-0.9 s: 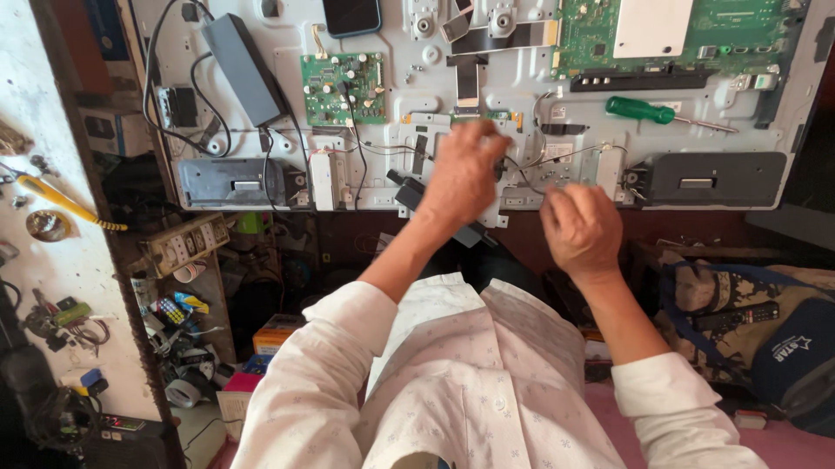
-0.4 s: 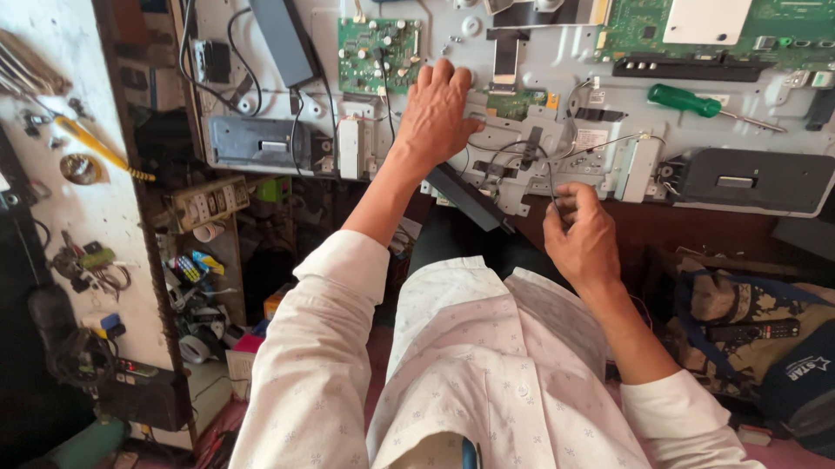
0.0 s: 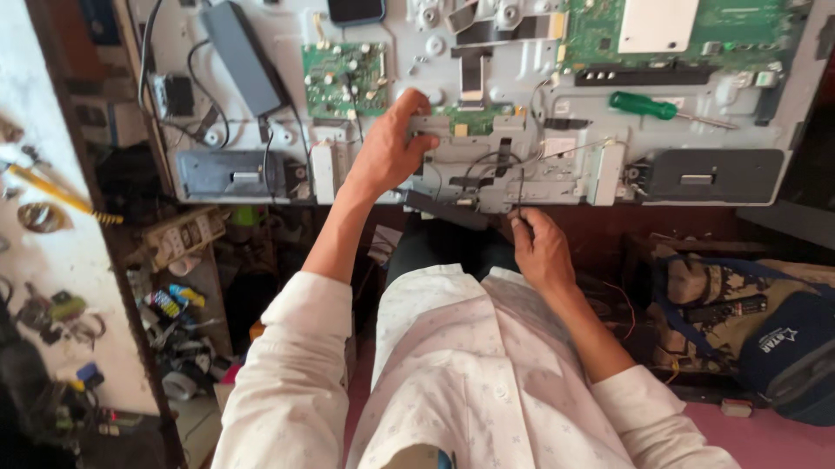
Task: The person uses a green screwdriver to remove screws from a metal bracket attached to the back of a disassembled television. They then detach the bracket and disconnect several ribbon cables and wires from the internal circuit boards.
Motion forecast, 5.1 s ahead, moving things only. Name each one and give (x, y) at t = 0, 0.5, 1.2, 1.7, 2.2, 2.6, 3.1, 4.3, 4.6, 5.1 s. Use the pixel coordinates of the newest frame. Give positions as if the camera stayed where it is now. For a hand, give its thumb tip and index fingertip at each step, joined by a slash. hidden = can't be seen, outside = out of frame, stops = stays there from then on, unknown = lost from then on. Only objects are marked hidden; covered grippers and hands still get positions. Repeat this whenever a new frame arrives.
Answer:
metal bracket with black plastic strip: (471, 164) (466, 159) (464, 150) (459, 146) (455, 166) (449, 162) (447, 162) (472, 136) (469, 121) (466, 120)
thin black wire: (521, 179) (564, 132) (559, 125) (487, 151) stops
left hand: (435, 137)/(424, 106) (428, 129)/(430, 106) (425, 122)/(425, 100) (414, 126)/(425, 107) (357, 142)/(382, 112) (385, 156)/(381, 121) (383, 134)/(380, 117) (405, 164)/(405, 123) (406, 158)/(400, 133) (412, 156)/(400, 120)
right hand: (515, 219)/(514, 212) (628, 149)/(630, 141) (620, 138)/(619, 136) (541, 123)/(549, 115) (512, 139)/(522, 132) (513, 142)/(516, 127) (508, 142)/(508, 138) (536, 101)/(519, 99) (551, 89)/(547, 102) (587, 81)/(574, 96)

